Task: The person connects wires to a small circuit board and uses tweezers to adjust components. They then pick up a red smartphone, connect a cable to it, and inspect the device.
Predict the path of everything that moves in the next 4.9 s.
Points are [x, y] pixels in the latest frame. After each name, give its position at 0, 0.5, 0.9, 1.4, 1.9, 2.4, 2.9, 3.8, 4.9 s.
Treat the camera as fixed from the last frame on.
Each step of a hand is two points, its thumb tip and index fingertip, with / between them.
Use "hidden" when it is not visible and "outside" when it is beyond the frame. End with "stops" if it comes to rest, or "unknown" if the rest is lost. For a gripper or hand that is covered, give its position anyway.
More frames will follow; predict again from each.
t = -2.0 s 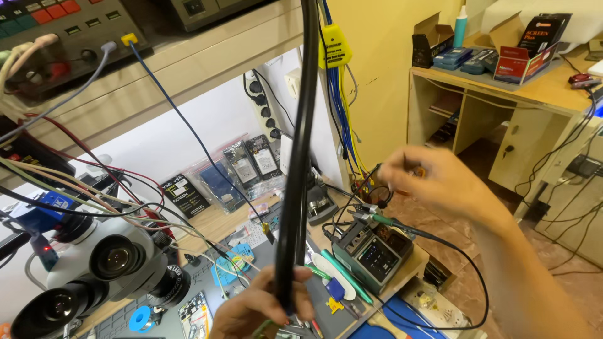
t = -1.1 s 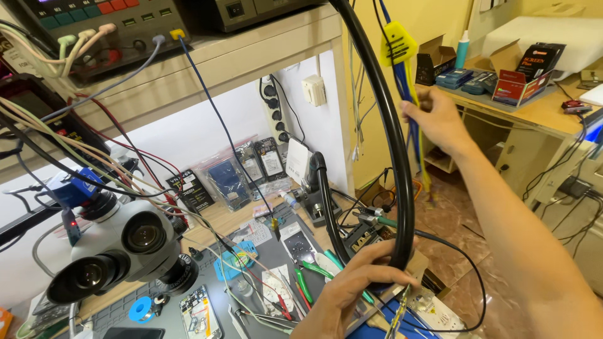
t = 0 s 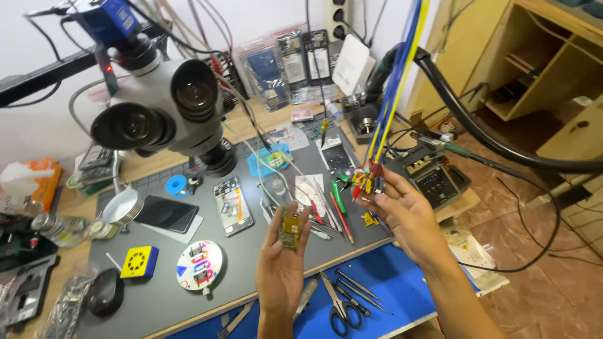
blue and yellow cable bundle: [392, 99] [399, 97] [393, 96] [397, 99] [395, 105] [383, 100] [398, 101] [412, 83] [416, 81]
small circuit board: [290, 229] [327, 209] [323, 200] [318, 189] hidden hidden hidden hidden hidden
left hand: [280, 242]/[283, 208] [323, 215]/[321, 185] [372, 195]/[364, 177] [334, 179]/[336, 171] [360, 196]/[362, 196] [323, 180]/[332, 189] [361, 216]/[362, 218] [361, 165]/[357, 154] [384, 160]/[383, 154]
right hand: [377, 196]/[373, 169] [396, 197]/[402, 171] [384, 183]/[381, 179] [391, 190]/[384, 182] [382, 198]/[382, 189] [390, 198]/[387, 177] [389, 168]/[381, 159] [410, 117]/[408, 113] [400, 156]/[404, 132]

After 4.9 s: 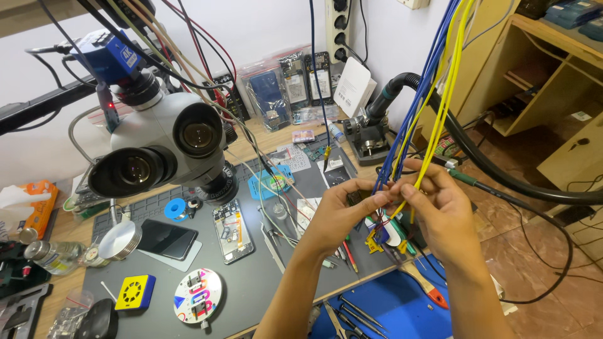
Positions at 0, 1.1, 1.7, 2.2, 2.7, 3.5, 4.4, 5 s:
blue and yellow cable bundle: [424, 118] [409, 122] [404, 122] [404, 122] [403, 120] [403, 117] [398, 119] [399, 126]
small circuit board: hidden [330, 211] [335, 217] [335, 218] [337, 216] [335, 217] [322, 223] [311, 219]
left hand: [391, 194]/[389, 186] [329, 212]/[338, 201] [349, 219]/[352, 213] [346, 218]/[351, 216] [351, 216]/[351, 212] [350, 217]/[350, 212] [333, 216]/[340, 216] [325, 213]/[328, 208]
right hand: [407, 187]/[410, 162] [369, 224]/[367, 214] [363, 223]/[359, 213] [363, 216]/[359, 209] [361, 217]/[356, 207] [362, 216]/[356, 209] [402, 190]/[401, 175] [362, 221]/[358, 211]

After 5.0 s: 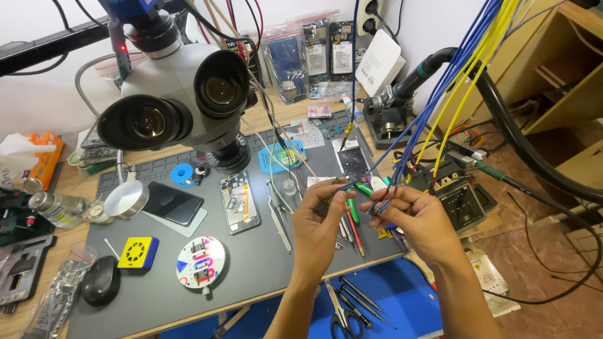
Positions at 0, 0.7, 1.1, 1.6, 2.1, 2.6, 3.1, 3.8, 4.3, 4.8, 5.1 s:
small circuit board: [326, 201] [346, 213] [347, 212] [359, 205] [347, 209] [346, 210] [347, 209] [337, 211] [344, 209] [347, 214] [340, 214]
left hand: [341, 195]/[345, 190] [364, 210]/[369, 205] [367, 209]/[370, 206] [389, 223]/[377, 205] [362, 209]/[366, 203] [362, 209]/[366, 203] [364, 208]/[368, 198] [357, 204]/[363, 191] [362, 208]/[367, 203] [367, 214]/[369, 207] [359, 209]/[364, 199]
right hand: [377, 207]/[373, 197] [389, 202]/[386, 197] [387, 201]/[392, 201] [382, 197]/[392, 208] [383, 206]/[405, 179] [379, 201]/[378, 199] [380, 200]/[379, 200] [391, 193]/[391, 196] [379, 214]/[378, 185] [387, 208]/[382, 197] [387, 208]/[383, 198]

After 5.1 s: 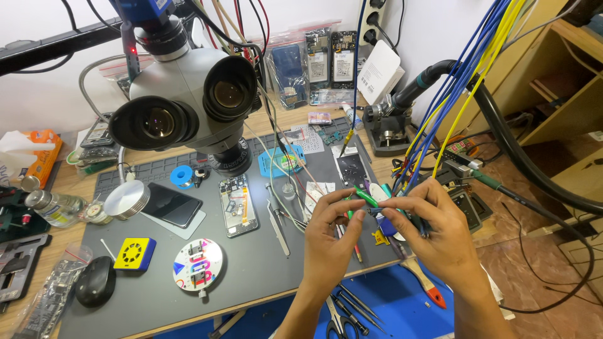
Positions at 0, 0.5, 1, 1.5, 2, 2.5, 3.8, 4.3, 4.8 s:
small circuit board: [341, 217] [345, 217] [353, 220] [352, 219] [357, 221] [357, 225] [358, 224] [356, 224] [344, 222]
left hand: [360, 212]/[364, 202] [365, 215]/[371, 206] [371, 219]/[375, 213] [369, 217]/[376, 208] [376, 218]/[382, 212] [374, 221]/[382, 214] [377, 222]/[380, 212] [375, 221]/[379, 212] [367, 212]/[371, 211]
right hand: [387, 212]/[383, 202] [390, 211]/[384, 203] [392, 212]/[387, 205] [393, 213]/[390, 207] [399, 211]/[396, 205] [392, 221]/[387, 203] [393, 211]/[391, 207] [393, 215]/[388, 205] [409, 219]/[404, 190]

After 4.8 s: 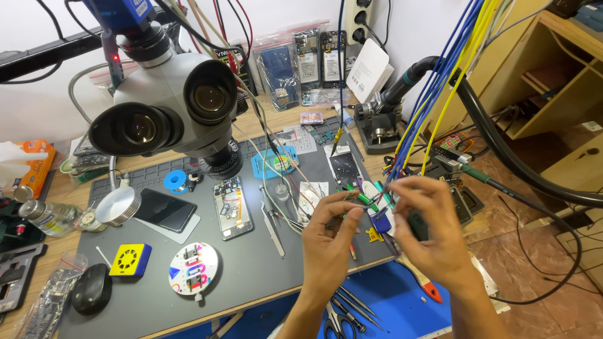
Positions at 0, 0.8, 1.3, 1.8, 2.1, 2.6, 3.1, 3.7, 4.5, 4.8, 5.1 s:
small circuit board: [334, 220] [329, 220] [350, 225] [349, 224] [349, 224] [348, 223] [349, 224] [350, 224] [351, 225] [349, 225] [345, 222]
left hand: [357, 210]/[361, 209] [350, 211]/[353, 205] [373, 221]/[376, 217] [369, 218]/[374, 214] [370, 218]/[375, 214] [369, 218]/[374, 213] [372, 219]/[375, 214] [371, 220]/[375, 215] [373, 219]/[376, 213] [372, 219]/[375, 214] [371, 219]/[369, 207]
right hand: [398, 215]/[391, 187] [384, 207]/[386, 202] [399, 211]/[400, 206] [398, 216]/[401, 201] [399, 212]/[404, 196] [399, 210]/[402, 196] [396, 212]/[400, 198] [397, 213]/[400, 196] [398, 208]/[399, 196] [395, 208]/[398, 195] [379, 207]/[383, 194]

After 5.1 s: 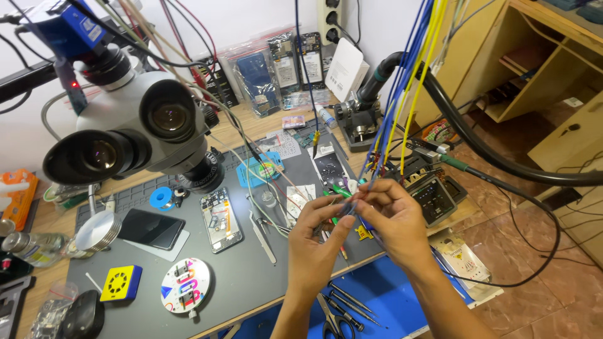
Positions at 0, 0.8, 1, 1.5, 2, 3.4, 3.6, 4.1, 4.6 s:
blue and yellow cable bundle: [399, 108] [389, 104] [377, 107] [401, 117] [406, 120] [400, 126] [399, 125] [402, 130] [400, 135]
small circuit board: [325, 224] [302, 224] [293, 223] [296, 221] [307, 217] hidden hidden [306, 237] [306, 237]
left hand: [349, 218]/[348, 206] [322, 215]/[327, 212] [313, 213]/[317, 207] [317, 212]/[321, 208] [325, 209]/[330, 199] [398, 251]/[396, 248] [352, 249]/[351, 248] [318, 234]/[330, 219] [322, 233]/[324, 216]
right hand: [359, 205]/[363, 191] [375, 139]/[392, 114] [359, 149]/[355, 137] [363, 172]/[371, 174] [384, 182]/[386, 178] [366, 175]/[362, 163] [363, 186]/[358, 172] [356, 196]/[358, 180] [341, 218]/[340, 214]

